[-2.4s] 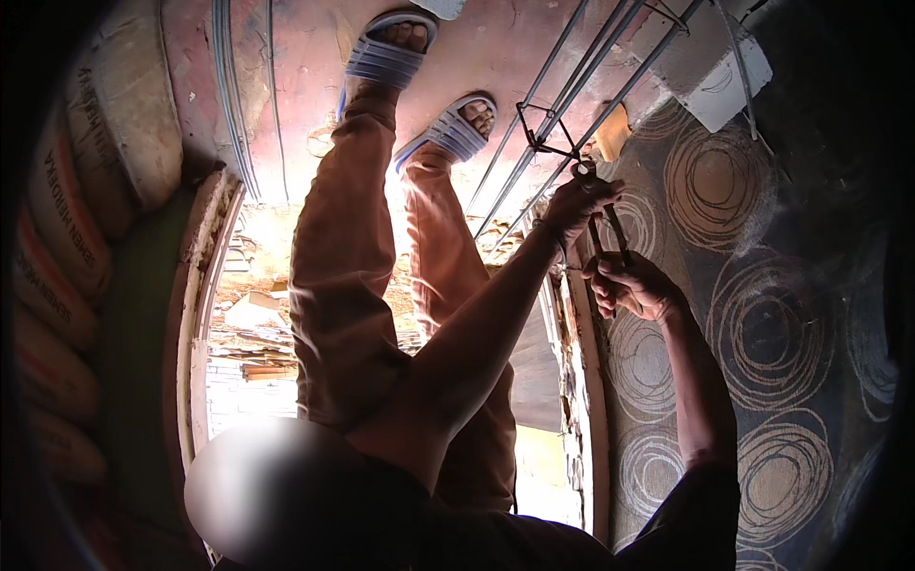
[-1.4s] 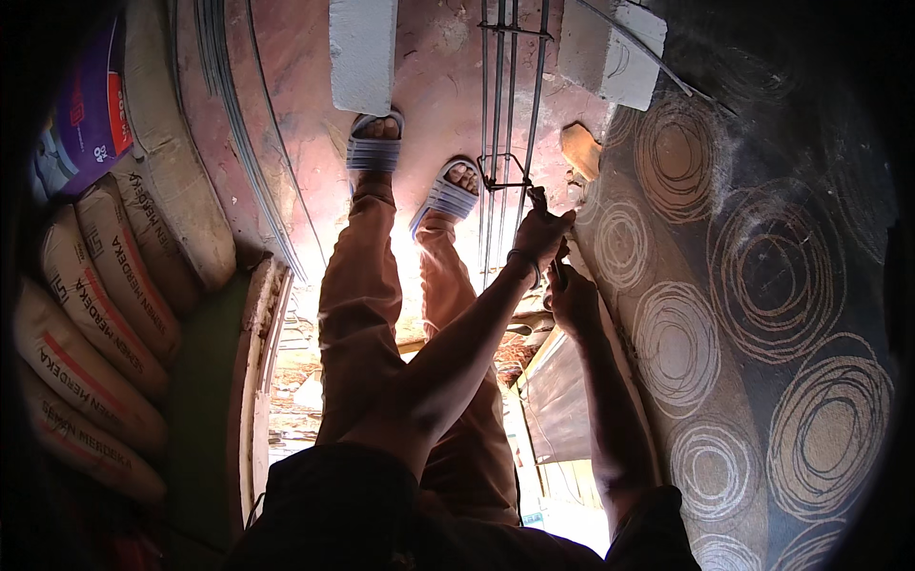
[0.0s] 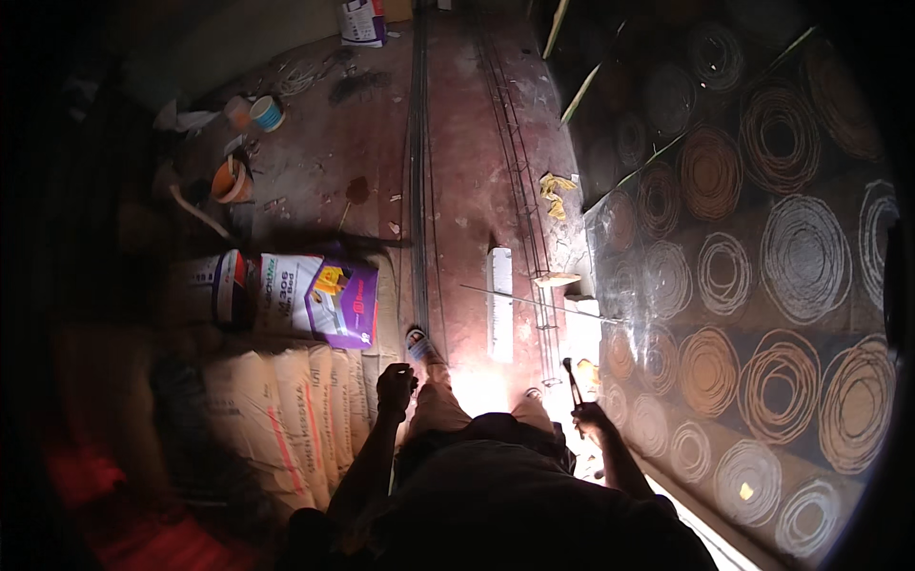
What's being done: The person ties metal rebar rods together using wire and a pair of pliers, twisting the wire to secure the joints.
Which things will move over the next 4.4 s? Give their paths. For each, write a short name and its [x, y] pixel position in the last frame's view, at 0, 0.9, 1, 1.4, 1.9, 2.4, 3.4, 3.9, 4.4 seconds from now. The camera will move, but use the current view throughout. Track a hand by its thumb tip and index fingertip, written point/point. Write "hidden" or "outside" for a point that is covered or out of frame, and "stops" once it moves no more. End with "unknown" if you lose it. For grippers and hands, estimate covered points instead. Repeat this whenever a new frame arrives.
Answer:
black pincer pliers: [575, 388] [528, 326] [504, 303] [509, 262] [495, 337] [503, 330] stops
thin piece of tie wire: hidden hidden hidden [470, 132] [610, 205] [604, 276] [627, 221] [622, 222] hidden
left hand: [412, 369]/[412, 371] [374, 204]/[370, 209] [382, 171]/[379, 176] [473, 135]/[470, 134] [609, 204]/[610, 204] [602, 275]/[603, 275] [630, 217]/[630, 220] [625, 219]/[625, 222] [561, 263]/[583, 273]
right hand: [571, 414]/[572, 416] [510, 337]/[509, 342] [489, 311]/[487, 317] [510, 265]/[494, 273] [489, 325]/[481, 332] [500, 328]/[496, 346] [622, 223]/[626, 226] [617, 222]/[629, 220] [557, 286]/[562, 299]

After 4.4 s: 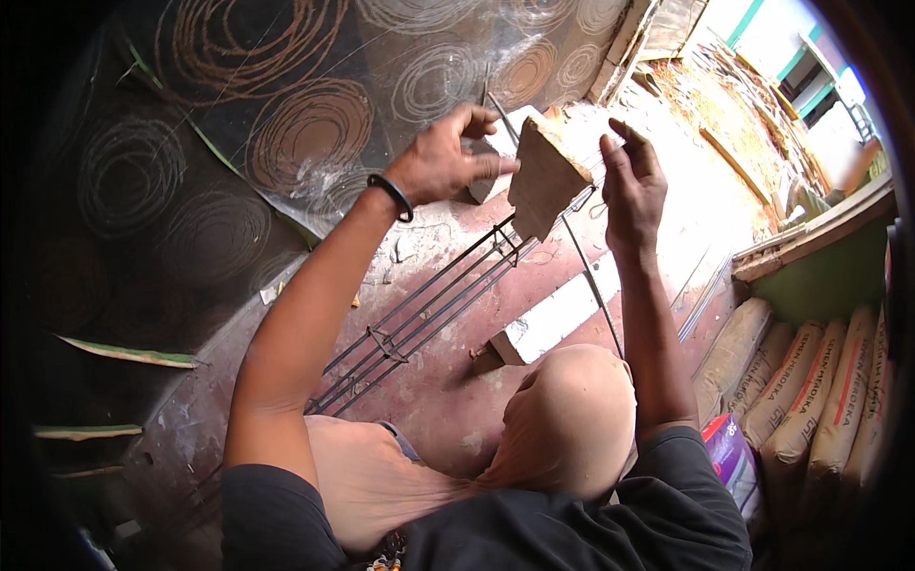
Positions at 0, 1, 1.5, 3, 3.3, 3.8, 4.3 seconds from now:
broken brown board piece: [545, 178] [550, 157] stops
left hand: [517, 165]/[491, 120] [546, 154]/[532, 138] [500, 188]/[486, 174] [492, 193]/[487, 199] [500, 228]/[499, 224] [493, 254]/[497, 246] [501, 241]/[488, 242]
right hand: [602, 138]/[610, 122] [574, 154]/[571, 139] [632, 213]/[623, 192] [519, 228]/[523, 231] [516, 224]/[523, 225] [510, 225]/[518, 227] [506, 231]/[517, 228]

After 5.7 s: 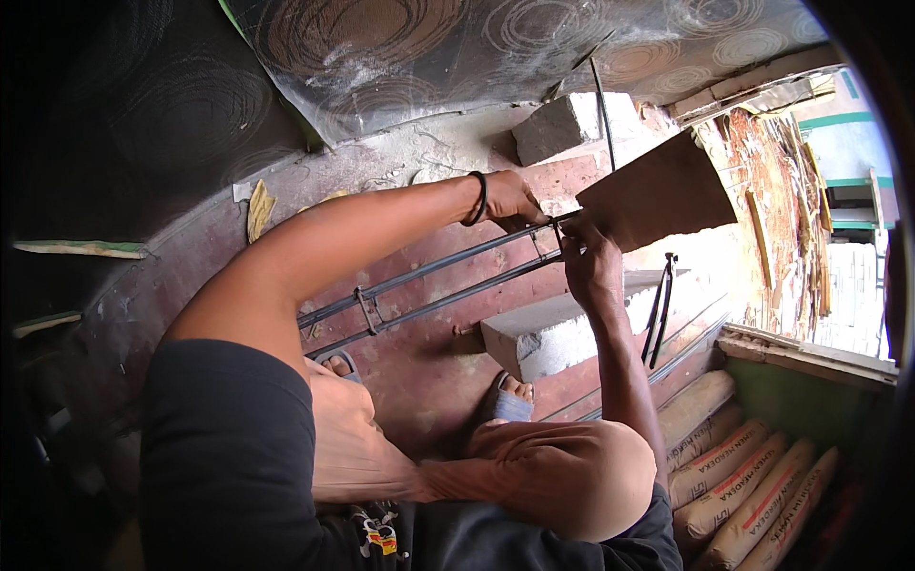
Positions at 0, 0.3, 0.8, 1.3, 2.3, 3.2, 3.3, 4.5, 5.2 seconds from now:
black pincer pliers: [662, 304] [662, 304] [662, 304] [662, 304] [677, 301] [703, 332] [709, 345] [554, 406] [438, 214]
thin piece of tie wire: [555, 223] [545, 219] [537, 198] [535, 206] [540, 210] hidden hidden hidden [508, 215]
left hand: [547, 223]/[541, 222] [537, 220]/[531, 210] [543, 197]/[531, 209] [548, 205]/[534, 206] [555, 213]/[543, 210] [529, 201]/[557, 169] [530, 216]/[554, 185] [544, 219]/[535, 194] [511, 202]/[507, 196]
right hand: [569, 239]/[570, 228] [574, 249]/[576, 235] [533, 188]/[529, 175] [547, 196]/[542, 193] [663, 327]/[670, 313] [693, 348]/[686, 341] [696, 358]/[686, 351] [543, 442]/[527, 400] [406, 187]/[424, 203]

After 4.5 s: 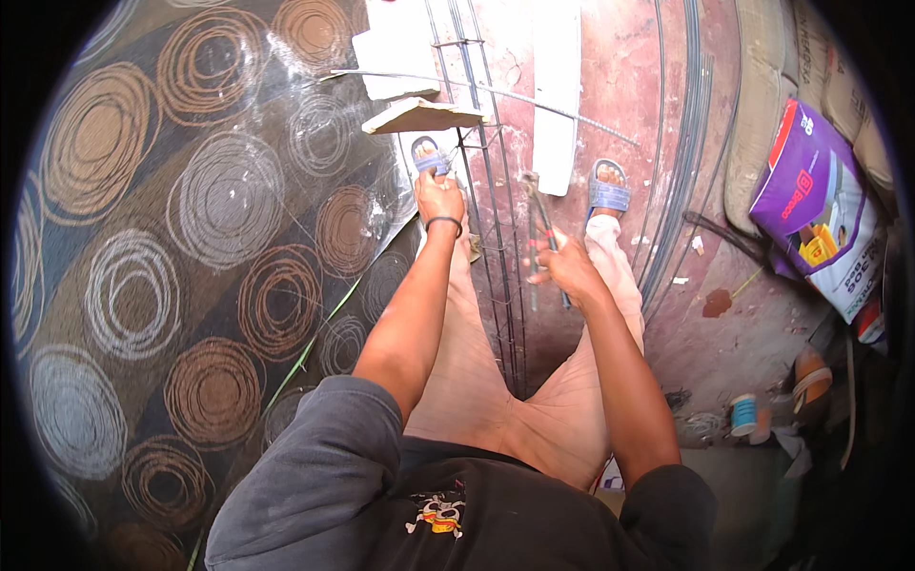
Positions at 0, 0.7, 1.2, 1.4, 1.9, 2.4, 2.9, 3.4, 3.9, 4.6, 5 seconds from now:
black pincer pliers: [543, 228] [454, 201] [442, 182] [443, 178] [437, 174] [423, 210] [424, 169] [428, 168] [425, 174] [456, 177] [455, 198]
left hand: [450, 176]/[438, 170] [449, 160]/[447, 157] [442, 153]/[440, 148] [441, 154]/[441, 154] [440, 157]/[442, 159] [438, 158]/[439, 153] [421, 155]/[430, 145] [442, 159]/[440, 155] [445, 159]/[456, 154] [466, 176]/[455, 178] [461, 171]/[464, 178]
right hand: [542, 257]/[539, 232] [433, 220]/[446, 200] [413, 195]/[438, 175] [413, 195]/[437, 173] [409, 188]/[438, 168] [405, 222]/[425, 196] [392, 184]/[417, 154] [399, 174]/[427, 155] [419, 161]/[424, 157] [434, 196]/[440, 193] [431, 213]/[438, 210]

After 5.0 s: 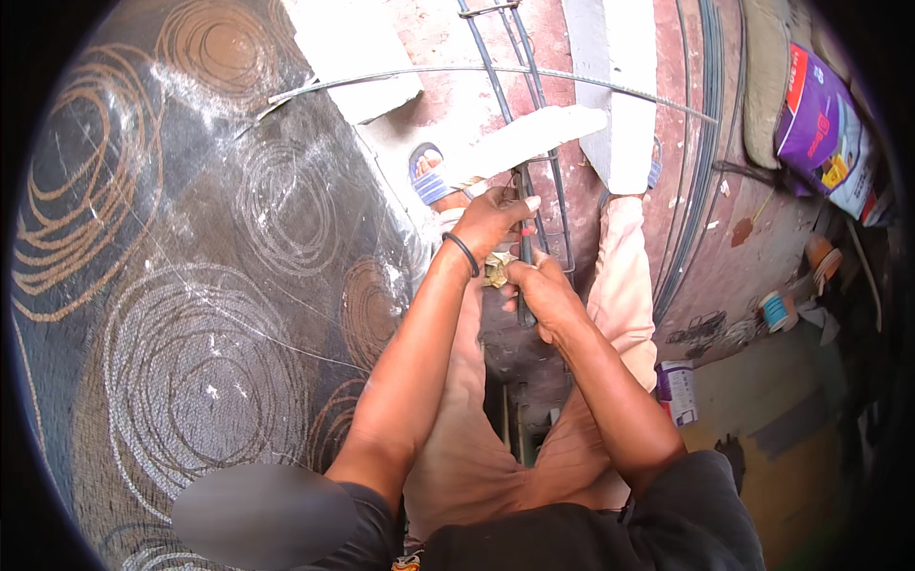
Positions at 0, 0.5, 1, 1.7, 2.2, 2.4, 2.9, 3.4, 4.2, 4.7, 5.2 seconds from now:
black pincer pliers: [525, 236] [584, 231] [527, 241] [496, 257] [514, 242] [539, 227] [520, 237] [573, 205] [542, 231] [545, 220] [564, 206]
left hand: [537, 200]/[524, 204] [576, 195]/[571, 194] [545, 188]/[545, 200] [534, 219]/[510, 208] [524, 198]/[519, 195] [546, 197]/[534, 191] [527, 202]/[526, 207] [570, 186]/[559, 186] [537, 186]/[526, 196] [535, 188]/[539, 186] [540, 172]/[559, 173]
right hand: [509, 269]/[507, 258] [590, 255]/[582, 252] [532, 262]/[506, 253] [485, 260]/[475, 248] [524, 245]/[501, 256] [541, 243]/[523, 259] [516, 248]/[496, 256] [590, 252]/[602, 214] [527, 255]/[521, 258] [532, 237]/[528, 242] [568, 242]/[572, 233]

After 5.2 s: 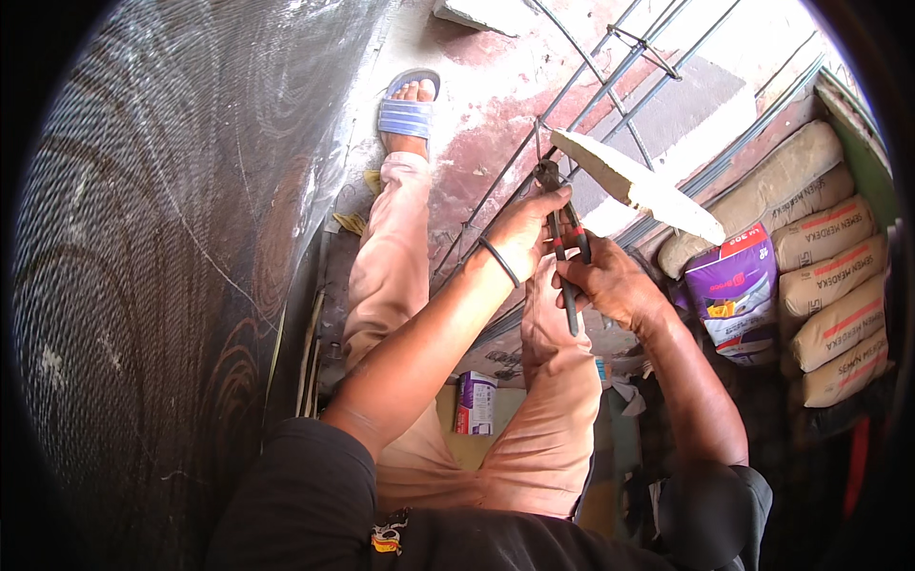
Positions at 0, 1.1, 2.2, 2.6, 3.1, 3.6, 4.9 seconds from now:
left hand: [562, 190]/[567, 199] [574, 203]/[571, 205] [565, 196]/[567, 209] [582, 211]/[583, 218] [584, 205]/[586, 221] [576, 216]/[578, 232] [569, 213]/[565, 228]
right hand: [560, 266]/[556, 257] [560, 275]/[567, 256] [566, 282]/[556, 275] [571, 280]/[592, 248] [558, 270]/[545, 281] [563, 276]/[541, 285] [541, 273]/[528, 279]

